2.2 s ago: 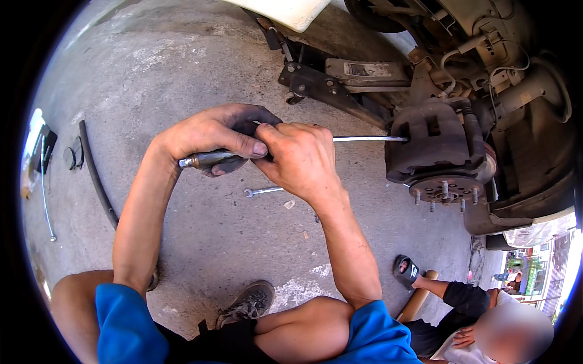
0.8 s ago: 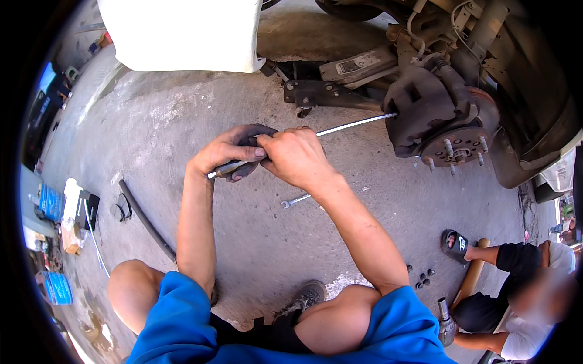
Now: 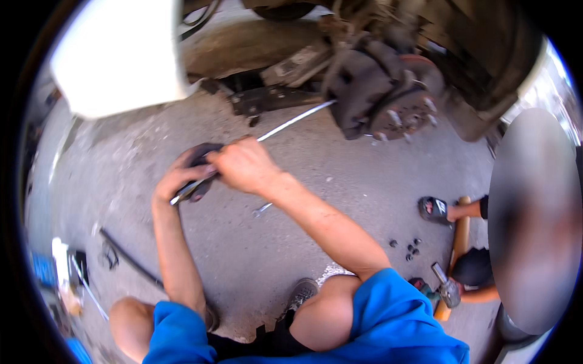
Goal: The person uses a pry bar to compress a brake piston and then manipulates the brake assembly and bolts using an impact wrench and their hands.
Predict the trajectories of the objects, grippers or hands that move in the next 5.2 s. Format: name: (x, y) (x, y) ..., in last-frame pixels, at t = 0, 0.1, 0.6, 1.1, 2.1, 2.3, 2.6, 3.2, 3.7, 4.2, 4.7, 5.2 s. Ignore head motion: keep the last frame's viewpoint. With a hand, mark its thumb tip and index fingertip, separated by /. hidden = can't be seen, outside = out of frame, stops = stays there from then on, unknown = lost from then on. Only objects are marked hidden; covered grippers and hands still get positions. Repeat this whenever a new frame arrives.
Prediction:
long screwdriver-style pry bar: (252, 144) (242, 145) (234, 140) (244, 147) (245, 147) (245, 147) (245, 148) (244, 148) (247, 149) (248, 147) (249, 131) (249, 138)
left hand: (205, 168)/(212, 149) (201, 173)/(208, 152) (189, 171)/(195, 151) (206, 171)/(213, 155) (208, 169)/(215, 153) (208, 169)/(215, 153) (208, 170)/(215, 154) (208, 171)/(216, 156) (211, 174)/(217, 155) (207, 173)/(216, 151) (208, 147)/(221, 133) (213, 159)/(213, 169)
right hand: (214, 172)/(213, 165) (208, 173)/(211, 170) (200, 173)/(205, 169) (215, 177)/(211, 165) (217, 172)/(213, 164) unknown

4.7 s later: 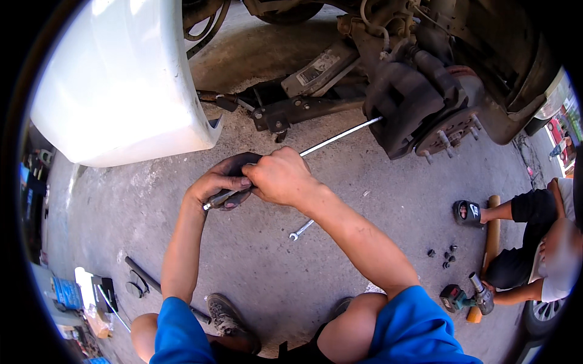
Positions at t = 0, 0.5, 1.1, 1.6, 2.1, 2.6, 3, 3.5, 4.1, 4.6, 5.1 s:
long screwdriver-style pry bar: (293, 158) (295, 167) (298, 177) (306, 184) (310, 188) (312, 192) (313, 192) (312, 188) (316, 191) (320, 190) (326, 195)
left hand: (249, 182)/(261, 161) (258, 196)/(256, 204) (264, 209)/(265, 214) (272, 218)/(272, 220) (278, 223)/(278, 226) (282, 233)/(283, 231) (282, 233)/(282, 232) (273, 232)/(273, 241) (280, 241)/(265, 257) (280, 233)/(269, 249) (285, 240)/(279, 256)
right hand: (256, 184)/(256, 179) (259, 194)/(260, 190) (267, 205)/(264, 200) (274, 213)/(272, 207) (280, 218)/(275, 211) (281, 225)/(277, 218) (279, 227)/(279, 221) (274, 226)/(276, 219) (340, 197)/(346, 179) (312, 191)/(292, 195) (327, 195)/(304, 211)

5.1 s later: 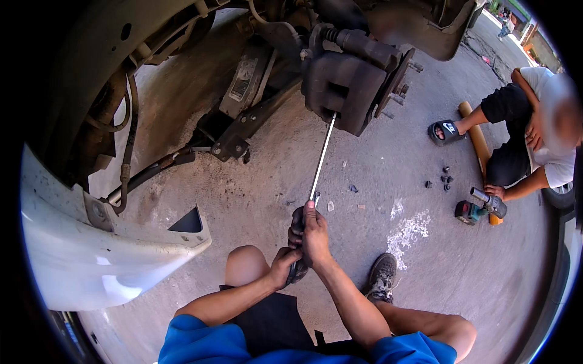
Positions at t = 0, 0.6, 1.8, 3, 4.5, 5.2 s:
long screwdriver-style pry bar: (312, 197) (315, 199) (319, 200) (298, 199) (318, 196) (317, 198)
left hand: (300, 250)/(302, 264) (310, 250)/(313, 264) (315, 252)/(314, 267) (295, 250)/(296, 252) (314, 238)/(307, 254) (309, 242)/(304, 255)

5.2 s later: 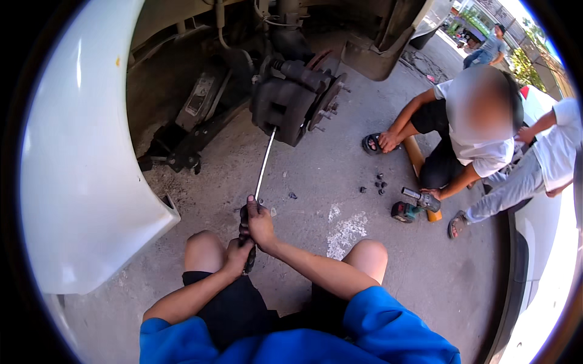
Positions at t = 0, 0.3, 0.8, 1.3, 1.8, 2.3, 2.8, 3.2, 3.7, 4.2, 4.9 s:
long screwdriver-style pry bar: (256, 198) (244, 201) (242, 201) (246, 196) (251, 196) (252, 197) (255, 198) stops
left hand: (252, 238)/(249, 251) (242, 241)/(242, 253) (241, 239)/(241, 252) (248, 236)/(248, 251) (255, 237)/(255, 256) (258, 237)/(258, 257) (260, 238)/(261, 258) stops
right hand: (251, 195)/(246, 217) (239, 200)/(236, 219) (237, 199)/(236, 221) (239, 196)/(238, 216) (242, 197)/(242, 218) (244, 198)/(245, 217) (247, 198)/(247, 217) stops

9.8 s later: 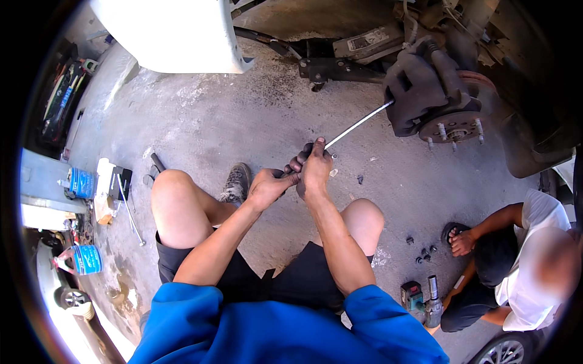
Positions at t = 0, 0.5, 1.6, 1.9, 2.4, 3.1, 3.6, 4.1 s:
long screwdriver-style pry bar: (329, 145) (326, 143) (300, 127) (310, 102) (306, 105) (320, 111) (323, 114) (324, 115)
left hand: (299, 176)/(284, 190) (296, 172)/(280, 184) (252, 158)/(233, 176) (264, 116)/(250, 136) (264, 115)/(257, 131) (261, 130)/(249, 145) (265, 132)/(254, 146) (277, 135)/(272, 154)
right hand: (322, 137)/(308, 152) (322, 136)/(305, 149) (296, 117)/(272, 130) (320, 90)/(296, 98) (323, 91)/(301, 97) (321, 96)/(300, 108) (323, 97)/(302, 111) (332, 100)/(310, 110)

